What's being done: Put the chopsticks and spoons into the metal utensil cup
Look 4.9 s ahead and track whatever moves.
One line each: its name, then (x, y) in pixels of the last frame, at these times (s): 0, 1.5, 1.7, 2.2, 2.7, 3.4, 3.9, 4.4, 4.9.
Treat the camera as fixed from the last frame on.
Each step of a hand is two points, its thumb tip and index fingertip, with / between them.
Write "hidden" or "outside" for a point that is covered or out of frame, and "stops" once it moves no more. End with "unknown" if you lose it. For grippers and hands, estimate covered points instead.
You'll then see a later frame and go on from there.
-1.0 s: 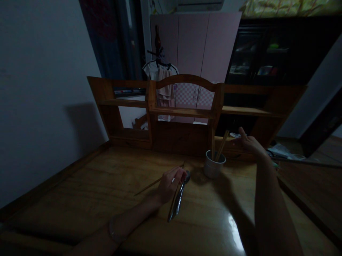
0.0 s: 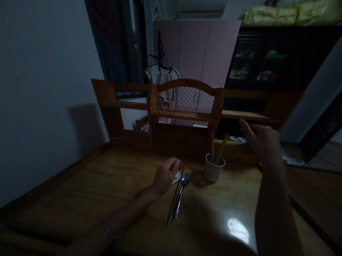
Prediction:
dark wooden chopstick: hidden (166, 165) (165, 158) (165, 155) (164, 153) (168, 156) stops
dark wooden chopstick: (175, 195) (178, 186) (180, 177) (182, 147) (171, 152) (169, 156) stops
left hand: (179, 162)/(182, 168) (170, 167)/(168, 167) (168, 157)/(166, 157) (165, 155)/(165, 147) (165, 156)/(165, 147) (168, 159)/(170, 158) (170, 160)/(171, 159) stops
right hand: (239, 122)/(240, 132) (182, 167)/(185, 168) (182, 157)/(185, 163) (193, 133)/(192, 137) (175, 146)/(176, 142) (173, 150)/(171, 145) (171, 150)/(172, 148) stops

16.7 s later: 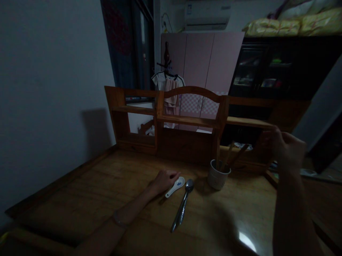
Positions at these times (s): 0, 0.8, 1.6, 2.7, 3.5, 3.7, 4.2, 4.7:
metal spoon: (180, 207) (180, 207) (180, 207) (180, 207) (180, 207) (180, 207) (181, 201) (181, 180)
metal spoon: (184, 201) (184, 201) (185, 201) (183, 201) (190, 201) (190, 202) (192, 205) (192, 205)
left hand: (180, 174)/(176, 182) (180, 174)/(176, 182) (180, 173)/(175, 182) (180, 173)/(175, 182) (180, 173)/(175, 181) (180, 173)/(175, 182) (180, 173)/(177, 180) (184, 178)/(188, 183)
right hand: (277, 129)/(270, 133) (191, 176)/(189, 173) (190, 183)/(192, 183) (190, 182)/(191, 182) (193, 182)/(188, 179) (192, 179)/(188, 179) (190, 172)/(188, 174) (188, 156)/(187, 159)

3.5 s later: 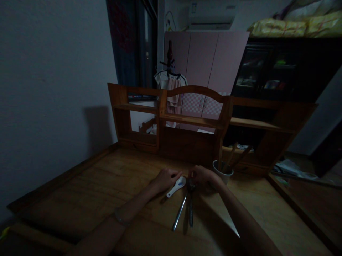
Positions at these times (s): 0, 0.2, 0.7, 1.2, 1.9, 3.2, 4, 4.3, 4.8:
metal spoon: (182, 205) (182, 205) (182, 201) (185, 180) (186, 172) hidden hidden hidden hidden
left hand: (182, 173)/(177, 181) (182, 173)/(177, 181) (182, 173)/(178, 180) (186, 178)/(190, 183) unknown
right hand: (195, 182)/(189, 179) (194, 180)/(189, 179) (192, 172)/(190, 174) (192, 156)/(190, 159) (188, 156)/(193, 165) (222, 146)/(228, 154) (212, 154)/(220, 163) (210, 153)/(218, 161) (208, 153)/(218, 162)

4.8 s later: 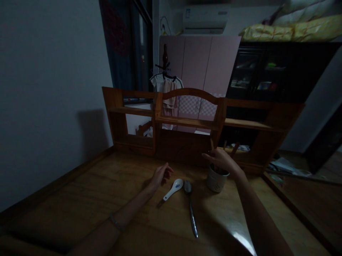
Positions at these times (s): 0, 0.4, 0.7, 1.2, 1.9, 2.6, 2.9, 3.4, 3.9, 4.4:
white ceramic spoon: (174, 189) (174, 189) (174, 189) (173, 188) (175, 181) (176, 172) (178, 168) (176, 171) stops
left hand: (168, 163)/(172, 172) (168, 163)/(172, 172) (179, 175)/(178, 173) (182, 191)/(180, 181) (179, 182)/(183, 170) (179, 174)/(181, 166) (179, 175)/(182, 166) (180, 175)/(181, 167) (177, 173)/(179, 170) (178, 173)/(179, 174)
right hand: (204, 154)/(213, 163) (209, 150)/(218, 161) (216, 144)/(225, 156) (223, 140)/(230, 152) (223, 140)/(231, 152) (208, 144)/(216, 155) (180, 166)/(184, 167) (186, 172)/(182, 171) stops

